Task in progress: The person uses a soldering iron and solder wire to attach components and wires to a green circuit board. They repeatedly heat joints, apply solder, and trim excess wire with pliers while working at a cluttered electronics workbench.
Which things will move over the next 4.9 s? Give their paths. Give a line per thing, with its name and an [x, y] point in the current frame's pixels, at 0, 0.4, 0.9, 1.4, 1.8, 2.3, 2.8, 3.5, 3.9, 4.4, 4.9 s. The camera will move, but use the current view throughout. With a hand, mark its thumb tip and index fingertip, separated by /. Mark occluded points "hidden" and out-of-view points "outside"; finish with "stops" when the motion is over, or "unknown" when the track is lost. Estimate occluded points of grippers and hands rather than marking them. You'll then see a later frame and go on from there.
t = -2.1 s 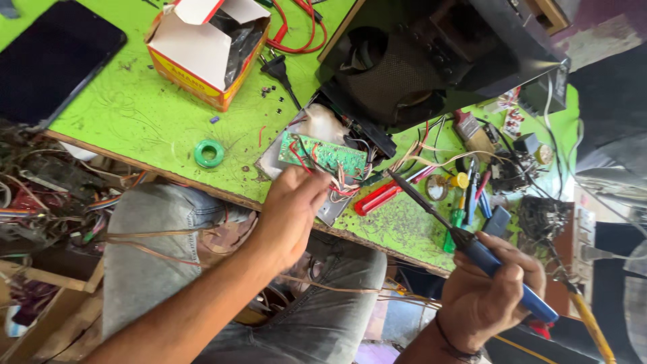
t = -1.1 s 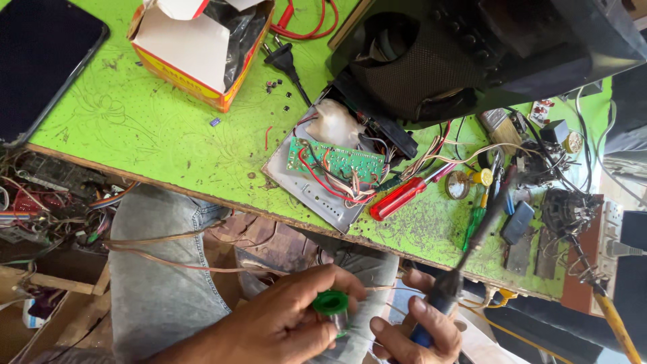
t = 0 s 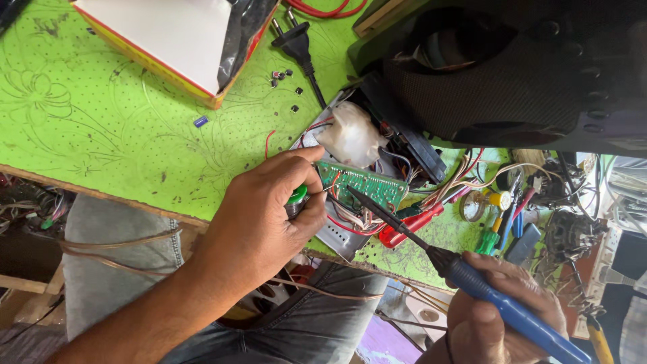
blue soldering iron: [465, 277] [461, 268] [459, 271] [460, 270] [540, 348] [391, 210] [377, 221] [368, 219] stops
green solder wire spool: [296, 199] [298, 197] [298, 199] [298, 198] [251, 172] [189, 139] stops
green circuit board with wires: [361, 187] [361, 187] [361, 187] [361, 187] [361, 187] [331, 188] [313, 191] [318, 192] [324, 191] stops
left hand: [323, 206]/[306, 200] [323, 202]/[307, 195] [321, 202]/[309, 191] [319, 203]/[306, 195] [266, 159]/[265, 122] [321, 207]/[313, 185] [307, 213]/[302, 188] [297, 187]/[300, 176] [291, 184]/[288, 183] [293, 176]/[285, 172] [291, 176]/[295, 172]
right hand: [490, 311]/[505, 283] [486, 302]/[501, 276] [480, 306]/[496, 277] [486, 302]/[504, 274] [473, 319]/[526, 330] [312, 218]/[323, 204] [297, 230]/[306, 218] [294, 225]/[306, 215] [296, 224]/[307, 216] [297, 222]/[308, 212] [298, 219]/[310, 211]

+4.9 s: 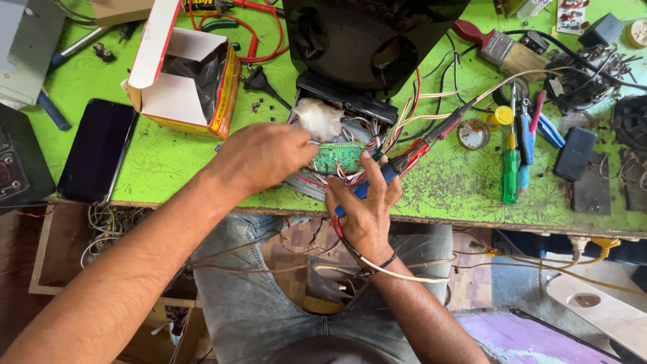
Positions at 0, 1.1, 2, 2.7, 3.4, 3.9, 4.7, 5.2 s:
blue soldering iron: [390, 171] [371, 207] [390, 209] [450, 236] outside outside stops
green circuit board with wires: [334, 158] [334, 158] [332, 158] [336, 158] [332, 155] [331, 159] [342, 159] [328, 191]
red-handled screwdriver: [412, 151] [412, 151] [412, 151] [412, 151] [412, 151] [412, 151] [418, 163] [419, 169]
left hand: [300, 157]/[303, 154] [315, 154]/[308, 151] [314, 155]/[309, 152] [313, 153]/[308, 152] [305, 149]/[307, 137] [321, 158]/[323, 135] [317, 175]/[320, 152] [310, 185]/[309, 177]
right hand: [330, 193]/[330, 181] [402, 230]/[411, 210] [445, 245]/[454, 219] [494, 247]/[493, 232] outside outside/[644, 244] [412, 190]/[410, 167] [341, 218]/[360, 183]

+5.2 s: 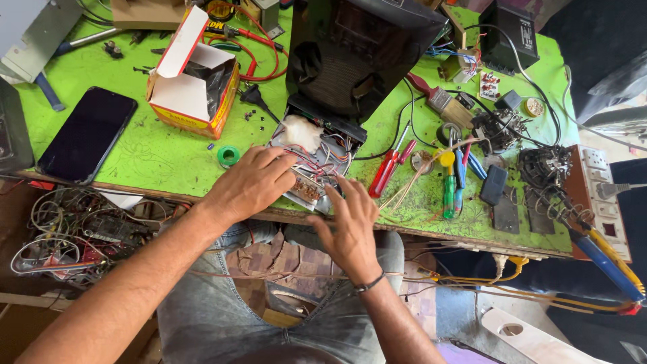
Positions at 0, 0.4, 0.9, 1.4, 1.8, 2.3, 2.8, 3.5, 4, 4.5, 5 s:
blue soldering iron: [590, 249] [590, 249] [590, 249] [590, 249] [590, 249] [590, 249] [590, 249] [595, 257] [499, 220] [481, 205] [364, 258]
green circuit board with wires: [306, 187] [301, 183] [291, 180] [300, 183] [313, 158] [294, 178] [282, 202] [294, 190] [300, 191] [309, 186] [311, 186]
left hand: [291, 182]/[291, 175] [274, 190]/[281, 176] [248, 171]/[244, 152] [272, 155]/[265, 150] [283, 153]/[297, 163] [279, 184]/[289, 188] [268, 200]/[289, 195] [266, 197]/[274, 200] [273, 202]/[284, 201] [281, 203]/[291, 203] [282, 205]/[290, 205]
right hand: [312, 218]/[331, 186] [323, 196]/[327, 178] [312, 201]/[325, 175] [311, 211]/[324, 172] [350, 134]/[337, 162] [291, 194]/[311, 156] [284, 190]/[288, 182] [617, 260]/[608, 258] [518, 230]/[518, 225] [508, 216]/[507, 212] [380, 267]/[391, 255]

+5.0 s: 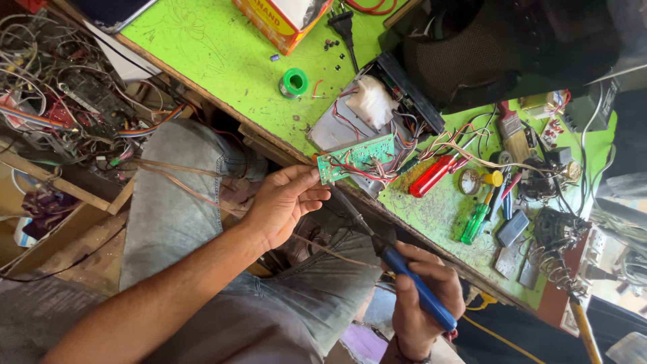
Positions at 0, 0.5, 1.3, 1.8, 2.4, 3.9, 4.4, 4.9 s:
blue soldering iron: [396, 263] [403, 244] [405, 238] [399, 252] [388, 263] [505, 317] [505, 253] [518, 256]
left hand: [318, 165]/[325, 169] [318, 163]/[327, 167] [319, 160]/[326, 164] [317, 163]/[322, 166] [320, 157]/[317, 154] [317, 154]/[314, 147] [269, 132]/[281, 127] [321, 171]/[325, 126]
right hand: [403, 275]/[414, 266] [425, 251]/[420, 247] [421, 246]/[422, 240] [415, 263]/[416, 252] [392, 276]/[404, 266] [532, 321]/[517, 313] [509, 252]/[513, 253] [522, 278]/[528, 270]

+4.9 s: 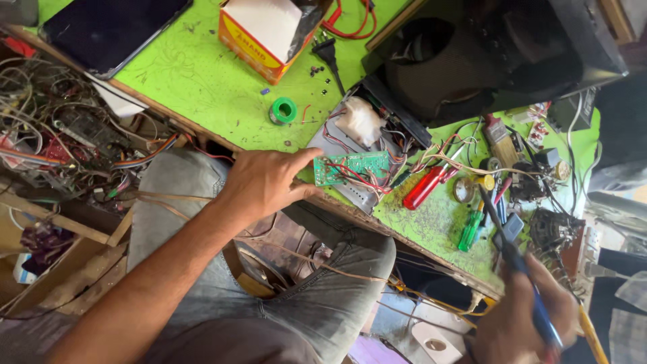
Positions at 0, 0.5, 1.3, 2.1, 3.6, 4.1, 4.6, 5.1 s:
blue soldering iron: [516, 263] [370, 257] [370, 255] [374, 255] outside [603, 359] [579, 323] [579, 323]
wooden parts drawer: hidden hidden hidden hidden [321, 221] [293, 252] [303, 245] [303, 245]
left hand: [318, 192]/[319, 148] [314, 194]/[319, 155] [315, 196]/[320, 157] [314, 194]/[320, 156] [307, 215]/[298, 205] [268, 284]/[259, 267] [316, 267]/[314, 268] [330, 253]/[328, 256]
right hand: [522, 284]/[527, 276] [387, 279]/[400, 273] [383, 279]/[396, 275] [385, 277]/[398, 273] outside unknown

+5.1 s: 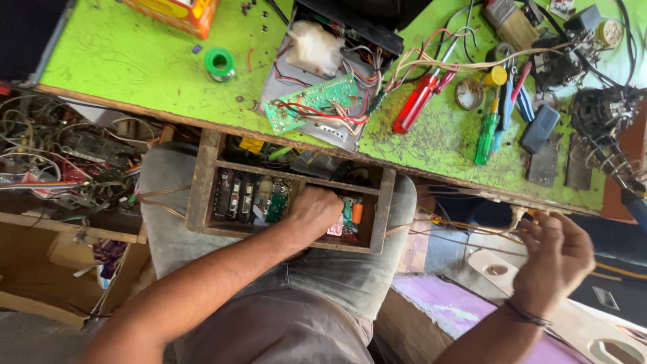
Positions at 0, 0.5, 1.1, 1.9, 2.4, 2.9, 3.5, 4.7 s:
small electronic component: hidden hidden hidden [387, 208] [390, 198] [387, 189] [385, 177] [304, 154]
left hand: [337, 199]/[336, 202] [337, 204]/[333, 208] [338, 197]/[341, 198] [415, 217]/[413, 212] [386, 196]/[386, 191] [408, 179]/[406, 178] [380, 183]/[380, 174] [288, 166]/[299, 156]
right hand: [555, 223]/[556, 214] [351, 212]/[352, 206] [371, 214]/[374, 209] [389, 224]/[421, 187] [386, 217]/[399, 189] [461, 151]/[483, 131] [383, 193]/[390, 166] [329, 208]/[330, 206]

